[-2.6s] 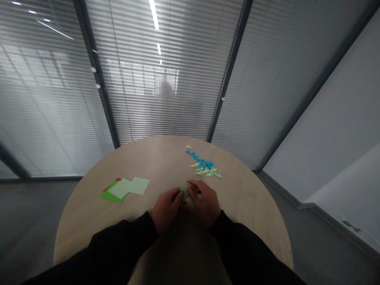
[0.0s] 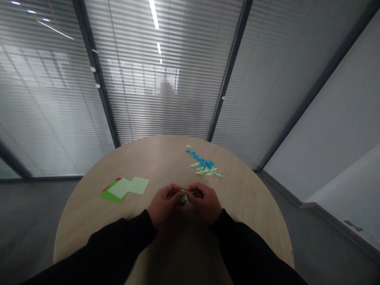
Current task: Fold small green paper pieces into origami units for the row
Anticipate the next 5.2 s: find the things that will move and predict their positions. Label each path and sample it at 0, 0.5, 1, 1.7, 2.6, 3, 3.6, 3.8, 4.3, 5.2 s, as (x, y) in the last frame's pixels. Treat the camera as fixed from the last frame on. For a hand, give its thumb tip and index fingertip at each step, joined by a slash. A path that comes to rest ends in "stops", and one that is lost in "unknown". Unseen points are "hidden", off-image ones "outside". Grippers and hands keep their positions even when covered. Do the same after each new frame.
right hand: (185, 192)/(187, 194) (185, 195)/(187, 192) (188, 193)/(187, 190) (187, 193)/(186, 187) (190, 190)/(189, 184) (188, 190)/(190, 185) (190, 186)/(194, 187) (187, 190)/(190, 190) stops

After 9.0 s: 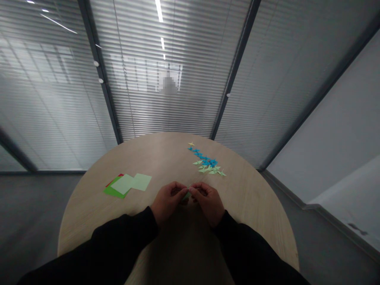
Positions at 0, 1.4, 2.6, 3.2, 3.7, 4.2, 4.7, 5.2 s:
light green folded paper: (188, 195) (185, 187) (188, 189) (188, 190) (188, 192) (188, 194) (187, 200) (188, 197)
left hand: (191, 189)/(187, 193) (186, 184)/(185, 188) (190, 192)/(191, 193) (192, 196)/(191, 189) (193, 197)/(191, 191) (189, 189)/(188, 193) stops
right hand: (189, 188)/(190, 190) (186, 191)/(184, 193) (188, 193)/(192, 196) (189, 191)/(190, 194) (190, 189)/(191, 193) (189, 192)/(191, 193) (187, 197)/(188, 196) (188, 196)/(190, 195)

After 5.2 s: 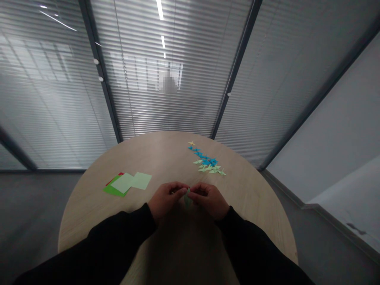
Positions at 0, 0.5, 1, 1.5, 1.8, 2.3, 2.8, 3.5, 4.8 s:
light green folded paper: (188, 196) (187, 199) (188, 200) (185, 195) (188, 189) (188, 187) (188, 184) (191, 190) (183, 189)
right hand: (188, 195)/(190, 194) (187, 194)/(190, 196) (189, 191)/(192, 196) (186, 193)/(188, 196) (189, 189)/(192, 195) (189, 188)/(190, 196) (190, 187)/(191, 193) (193, 185)/(194, 188) (189, 191)/(190, 189)

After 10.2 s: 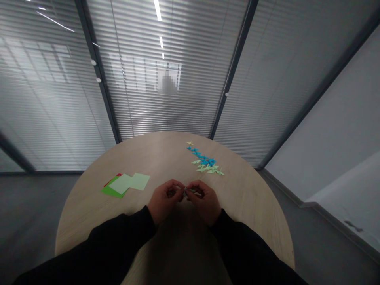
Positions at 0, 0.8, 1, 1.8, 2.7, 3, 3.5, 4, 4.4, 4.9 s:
left hand: (185, 190)/(184, 189) (185, 191)/(182, 192) (184, 192)/(182, 193) (187, 191)/(185, 192) (187, 189)/(184, 192) (188, 189)/(185, 193) (189, 200)/(186, 198) (188, 197)/(186, 196) (186, 193)/(184, 196) (187, 192)/(184, 198)
right hand: (185, 190)/(187, 190) (187, 190)/(189, 188) (188, 190)/(190, 189) (186, 191)/(187, 188) (187, 190)/(192, 183) (187, 194)/(192, 187) (185, 200)/(189, 190) (184, 198)/(188, 189) (186, 199)/(187, 186) (186, 194)/(187, 187)

